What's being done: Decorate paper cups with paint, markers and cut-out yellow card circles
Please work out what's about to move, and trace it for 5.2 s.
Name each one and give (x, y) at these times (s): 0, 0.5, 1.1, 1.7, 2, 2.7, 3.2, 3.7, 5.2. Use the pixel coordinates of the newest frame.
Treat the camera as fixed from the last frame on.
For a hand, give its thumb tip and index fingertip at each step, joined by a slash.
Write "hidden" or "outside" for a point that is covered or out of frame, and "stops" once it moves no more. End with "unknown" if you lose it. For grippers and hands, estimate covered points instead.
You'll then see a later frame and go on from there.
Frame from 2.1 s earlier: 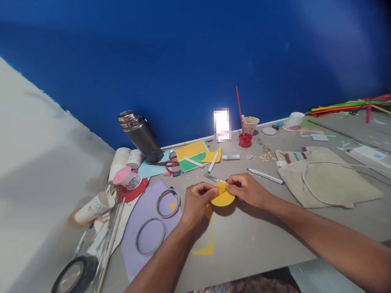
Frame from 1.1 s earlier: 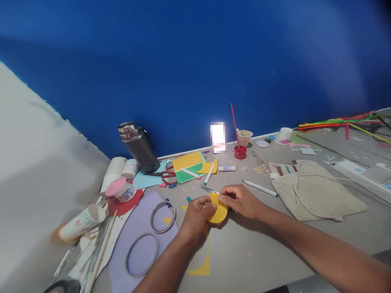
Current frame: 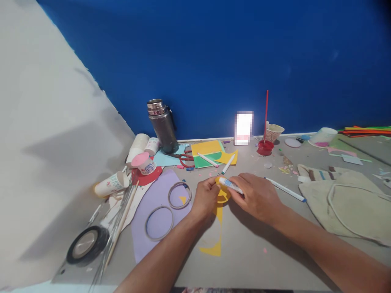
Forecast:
yellow card circle: (222, 194) (225, 194) (227, 194) (228, 196) (229, 197) (223, 191) (226, 195) (228, 195) (230, 202)
white glue stick: (231, 186) (230, 186) (231, 182) (233, 182) (239, 170) (231, 186) (233, 184) (236, 181) (242, 168)
left hand: (225, 187)/(229, 183) (224, 188)/(232, 189) (224, 188)/(231, 190) (217, 192)/(223, 189) (227, 194)/(231, 197) (220, 190)/(225, 194) (224, 192)/(229, 196) (227, 195)/(230, 198) (229, 190)/(225, 185)
right hand: (231, 186)/(233, 187) (229, 187)/(231, 190) (230, 180)/(239, 194) (230, 175)/(233, 189) (237, 169)/(238, 180) (228, 187)/(229, 188) (229, 185)/(231, 189) (232, 180)/(232, 187) (240, 170)/(239, 177)

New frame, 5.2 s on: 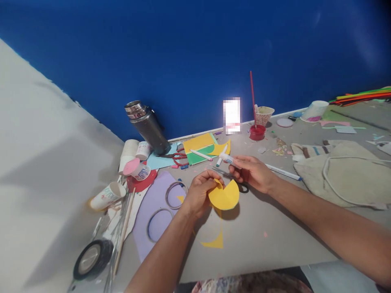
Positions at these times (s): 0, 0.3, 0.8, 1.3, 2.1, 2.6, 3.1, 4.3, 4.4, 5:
yellow card circle: (224, 195) (217, 188) (214, 191) (212, 193) (218, 193) (216, 182) (222, 186) (221, 185) (221, 185) (224, 192)
white glue stick: (230, 160) (227, 170) (228, 175) (226, 177) (228, 177) (229, 173) (228, 173) (226, 179) stops
left hand: (222, 183)/(218, 179) (217, 174)/(215, 177) (218, 175)/(215, 172) (215, 174)/(213, 176) (218, 176)/(211, 180) (214, 172)/(206, 178) (221, 175)/(210, 175) (223, 180)/(213, 182) stops
right hand: (230, 161)/(231, 168) (227, 172)/(223, 175) (227, 178)/(221, 177) (225, 178)/(225, 185) (226, 169)/(237, 184) (227, 167)/(233, 182) (227, 168)/(240, 183) (228, 172)/(234, 188) (229, 172)/(237, 188) (227, 167)/(240, 184)

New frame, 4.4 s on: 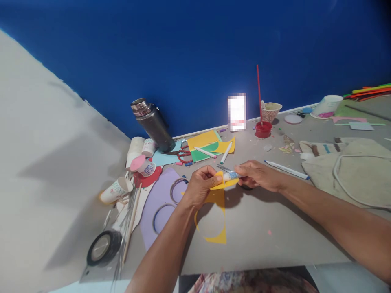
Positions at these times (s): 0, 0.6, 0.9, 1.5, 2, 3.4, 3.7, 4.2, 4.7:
yellow card circle: (224, 182) (227, 189) (226, 184) (222, 174) (226, 177) (233, 189) (233, 189) (228, 183) (226, 183)
white glue stick: (229, 176) (231, 175) (238, 157) (244, 162) (244, 164) (243, 171) (242, 174) (241, 171) (239, 172)
left hand: (227, 178)/(216, 179) (227, 179)/(215, 180) (225, 175)/(214, 178) (218, 168)/(209, 173) (224, 172)/(216, 170) (229, 181)/(226, 185) (229, 183)/(228, 186) (224, 178)/(222, 183) (223, 180)/(222, 187)
right hand: (232, 169)/(240, 185) (231, 164)/(244, 182) (239, 156)/(236, 163) (228, 167)/(233, 172) (229, 170)/(234, 173) (229, 177)/(233, 181) (230, 177)/(234, 182) (231, 175)/(245, 178) (230, 176)/(241, 180)

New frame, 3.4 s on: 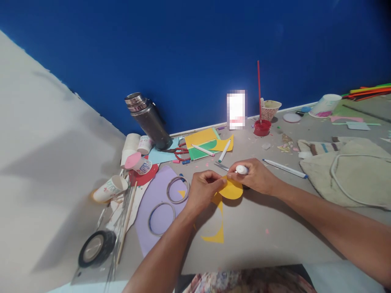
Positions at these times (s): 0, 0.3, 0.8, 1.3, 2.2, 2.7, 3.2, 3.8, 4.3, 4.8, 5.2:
yellow card circle: (231, 188) (232, 187) (226, 182) (224, 182) (220, 171) (222, 171) (224, 172) (226, 177) (223, 171) (215, 163) (221, 165)
white glue stick: (241, 170) (241, 173) (240, 169) (238, 171) (240, 179) (245, 162) (245, 161) (247, 165) (246, 148) (240, 170) (240, 161)
left hand: (227, 180)/(224, 184) (228, 182)/(226, 185) (223, 177)/(220, 182) (221, 178)/(219, 186) (215, 166)/(211, 163) (215, 165)/(216, 166) (222, 170)/(223, 174) (222, 170)/(227, 173) (216, 167)/(221, 169) (213, 166)/(211, 167) (221, 171)/(212, 165)
right hand: (228, 176)/(231, 180) (228, 176)/(232, 180) (229, 173)/(243, 177) (229, 175)/(239, 179) (234, 168)/(230, 164) (228, 172)/(237, 175) (229, 169)/(235, 174) (229, 178)/(230, 181) (236, 151)/(235, 157) (230, 171)/(231, 167) (226, 169)/(235, 172)

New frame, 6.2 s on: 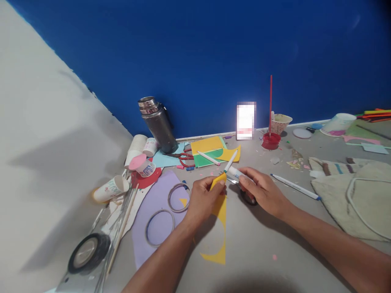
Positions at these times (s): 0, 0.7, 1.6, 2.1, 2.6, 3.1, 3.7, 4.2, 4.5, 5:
yellow card circle: (218, 181) (220, 188) (228, 191) (225, 188) (228, 191) (231, 199) (231, 205) (232, 204) (232, 203) (231, 190)
white glue stick: (238, 175) (238, 184) (246, 171) (246, 179) (248, 180) (249, 183) (249, 185) (250, 184) (250, 184) (251, 169)
left hand: (225, 182)/(227, 192) (226, 188)/(234, 180) (232, 189)/(235, 181) (230, 189)/(230, 175) (234, 187)/(225, 177) (232, 187)/(227, 192) (235, 189)/(228, 200) (236, 188)/(230, 199) (241, 197)/(233, 204) (235, 190)/(233, 192)
right hand: (237, 176)/(233, 178) (235, 186)/(230, 182) (239, 174)/(238, 170) (233, 188)/(236, 190) (231, 188)/(237, 191) (236, 197)/(239, 197) (237, 199)/(239, 201) (238, 198)/(239, 199) (238, 198)/(239, 199) (238, 177)/(241, 183)

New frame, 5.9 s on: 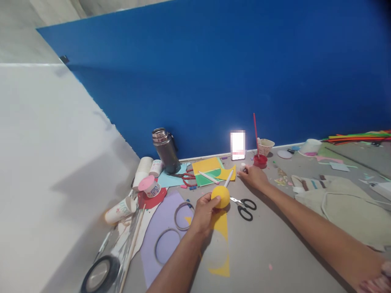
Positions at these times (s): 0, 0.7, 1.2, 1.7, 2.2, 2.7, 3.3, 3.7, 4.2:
yellow card circle: (221, 197) (228, 193) (220, 206) (213, 200) (214, 200) (219, 199) (219, 199) (220, 198) (221, 195)
white glue stick: (243, 168) (244, 168) (244, 168) (239, 176) (223, 199) (224, 199) (222, 193) (223, 191) (225, 198)
left hand: (224, 195)/(223, 196) (221, 193)/(224, 193) (209, 189)/(223, 191) (200, 185)/(214, 186) (208, 186)/(218, 186) (221, 192)/(221, 188) (220, 190)/(221, 188) (221, 191)/(220, 187) (215, 194)/(220, 191)
right hand: (240, 172)/(243, 172) (234, 196)/(236, 201) (246, 182)/(246, 178) (236, 181)/(236, 183) (223, 206)/(219, 199) (224, 203)/(220, 198) (221, 195)/(224, 206) (223, 192)/(228, 205) (223, 201)/(219, 200)

